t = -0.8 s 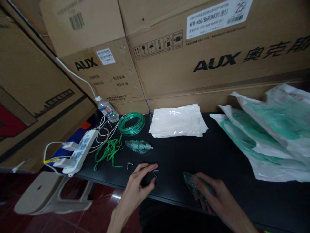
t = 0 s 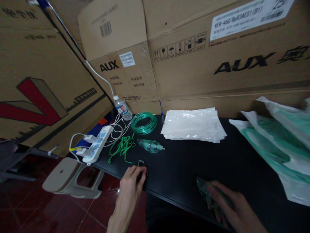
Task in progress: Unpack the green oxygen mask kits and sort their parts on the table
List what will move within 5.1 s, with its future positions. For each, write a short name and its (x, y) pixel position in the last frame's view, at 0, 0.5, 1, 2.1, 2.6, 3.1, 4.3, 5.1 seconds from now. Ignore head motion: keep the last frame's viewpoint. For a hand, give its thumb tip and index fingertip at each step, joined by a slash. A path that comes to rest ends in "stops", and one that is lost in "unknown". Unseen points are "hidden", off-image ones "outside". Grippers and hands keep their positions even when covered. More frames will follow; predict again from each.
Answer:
clear green oxygen mask: (208, 193) (207, 192) (207, 192) (192, 182) (170, 158) (157, 147) stops
metal nose clip: (144, 170) (141, 163) (143, 161) (140, 161) stops
left hand: (145, 171)/(147, 171) (140, 163)/(138, 157) (142, 161)/(143, 161) (189, 178)/(189, 178) (170, 155)/(170, 153) (158, 144)/(157, 144) (153, 142)/(155, 139) (159, 143)/(156, 135)
right hand: (206, 187)/(205, 202) (206, 188)/(205, 203) (206, 186)/(205, 203) (187, 184)/(179, 170) (173, 158)/(168, 146) (160, 146)/(157, 139) (161, 145)/(161, 146) (292, 203)/(274, 187)

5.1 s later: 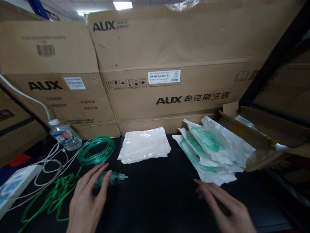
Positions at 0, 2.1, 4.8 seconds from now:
white and clear kit pouch: (228, 139) (164, 176) (146, 144)
coiled green tubing: hidden (157, 164) (171, 193)
clear green oxygen mask: hidden (168, 171) (178, 195)
green elastic strap: hidden (152, 164) (164, 185)
left hand: (112, 175)/(110, 165) (138, 167)/(153, 160) (169, 198)/(171, 197)

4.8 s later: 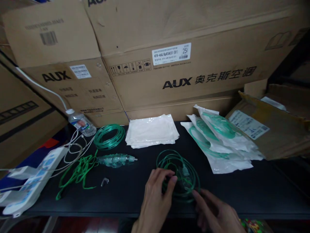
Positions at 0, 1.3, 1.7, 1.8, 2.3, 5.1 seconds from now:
coiled green tubing: (177, 175) (172, 174) (171, 173) (171, 174) (172, 174) (165, 186)
clear green oxygen mask: (185, 177) (191, 182) (192, 181) (190, 180) (197, 189) hidden
green elastic strap: (170, 167) (193, 193) (193, 192) (188, 193) (192, 205) hidden
left hand: (175, 178)/(177, 177) (192, 160)/(198, 161) (193, 159)/(193, 161) (193, 159)/(193, 163) (196, 162)/(197, 167) (173, 172)/(168, 169)
right hand: (194, 193)/(191, 193) (196, 173)/(192, 172) (194, 171)/(187, 170) (190, 173)/(185, 170) (200, 180)/(194, 181) unknown

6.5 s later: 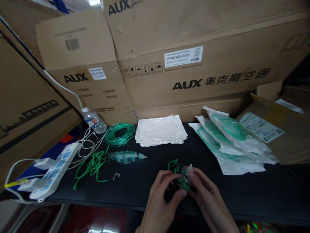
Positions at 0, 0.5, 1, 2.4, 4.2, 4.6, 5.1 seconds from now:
clear green oxygen mask: (185, 179) (179, 179) (177, 176) (188, 177) (195, 169) stops
green elastic strap: (174, 168) (165, 167) (159, 181) (173, 166) (91, 165) (100, 161) (100, 161)
left hand: (182, 190)/(184, 180) (172, 178)/(176, 185) (177, 183)/(182, 192) (182, 188)/(183, 185) (95, 161)/(93, 165) (111, 159)/(108, 152) (132, 158)/(134, 151)
right hand: (191, 173)/(186, 168) (185, 188)/(188, 175) (187, 187)/(181, 182) (196, 181)/(193, 174) (194, 173)/(197, 166) (193, 174)/(196, 165) (192, 174)/(195, 166)

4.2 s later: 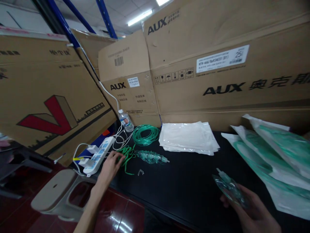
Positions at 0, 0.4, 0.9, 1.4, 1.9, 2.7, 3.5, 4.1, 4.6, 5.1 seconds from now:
clear green oxygen mask: (230, 188) (229, 188) (227, 189) (222, 190) (211, 195) (222, 200) (222, 208) (226, 209) (225, 209) (222, 207)
green elastic strap: (124, 157) (130, 154) stops
left hand: (127, 154)/(124, 156) (139, 155)/(137, 148) (156, 158)/(158, 152) (195, 183)/(195, 174) (209, 189)/(216, 190) (210, 196)/(214, 198) (209, 201)/(211, 201) (208, 197)/(208, 199) (216, 198)/(216, 203) (215, 194)/(215, 202)
right hand: (229, 194)/(233, 187) (227, 193)/(230, 185) (226, 194)/(229, 185) (223, 194)/(222, 185) (233, 208)/(224, 189) (219, 205)/(216, 194) (217, 207)/(213, 206) (221, 205)/(214, 195) (222, 205)/(213, 191) (221, 206)/(211, 191)

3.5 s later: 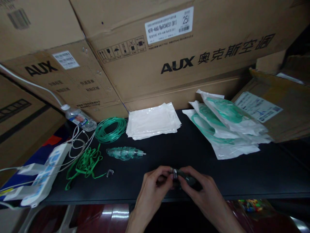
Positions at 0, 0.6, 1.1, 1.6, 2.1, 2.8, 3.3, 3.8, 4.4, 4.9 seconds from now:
clear green oxygen mask: (183, 177) (186, 177) (185, 177) (182, 178) (184, 178) (182, 189) (183, 187) (182, 187) (180, 167) (181, 165)
metal nose clip: (175, 174) (178, 170) (177, 169) (176, 169) (174, 170) (173, 183) (172, 183) (170, 184) (160, 178) (163, 172)
left hand: (173, 176)/(175, 175) (172, 173)/(173, 175) (177, 172)/(178, 175) (176, 170)/(178, 175) (175, 172)/(177, 177) (174, 189)/(178, 176) (170, 189)/(177, 178) (169, 189)/(174, 177) (158, 183)/(162, 173) (159, 184)/(161, 165)
right hand: (179, 178)/(176, 179) (182, 175)/(177, 169) (182, 175)/(176, 166) (181, 177)/(174, 167) (180, 172)/(173, 165) (178, 176)/(177, 184) (176, 187)/(172, 187) (176, 186)/(174, 191) (181, 172)/(177, 163) (183, 180)/(179, 174)

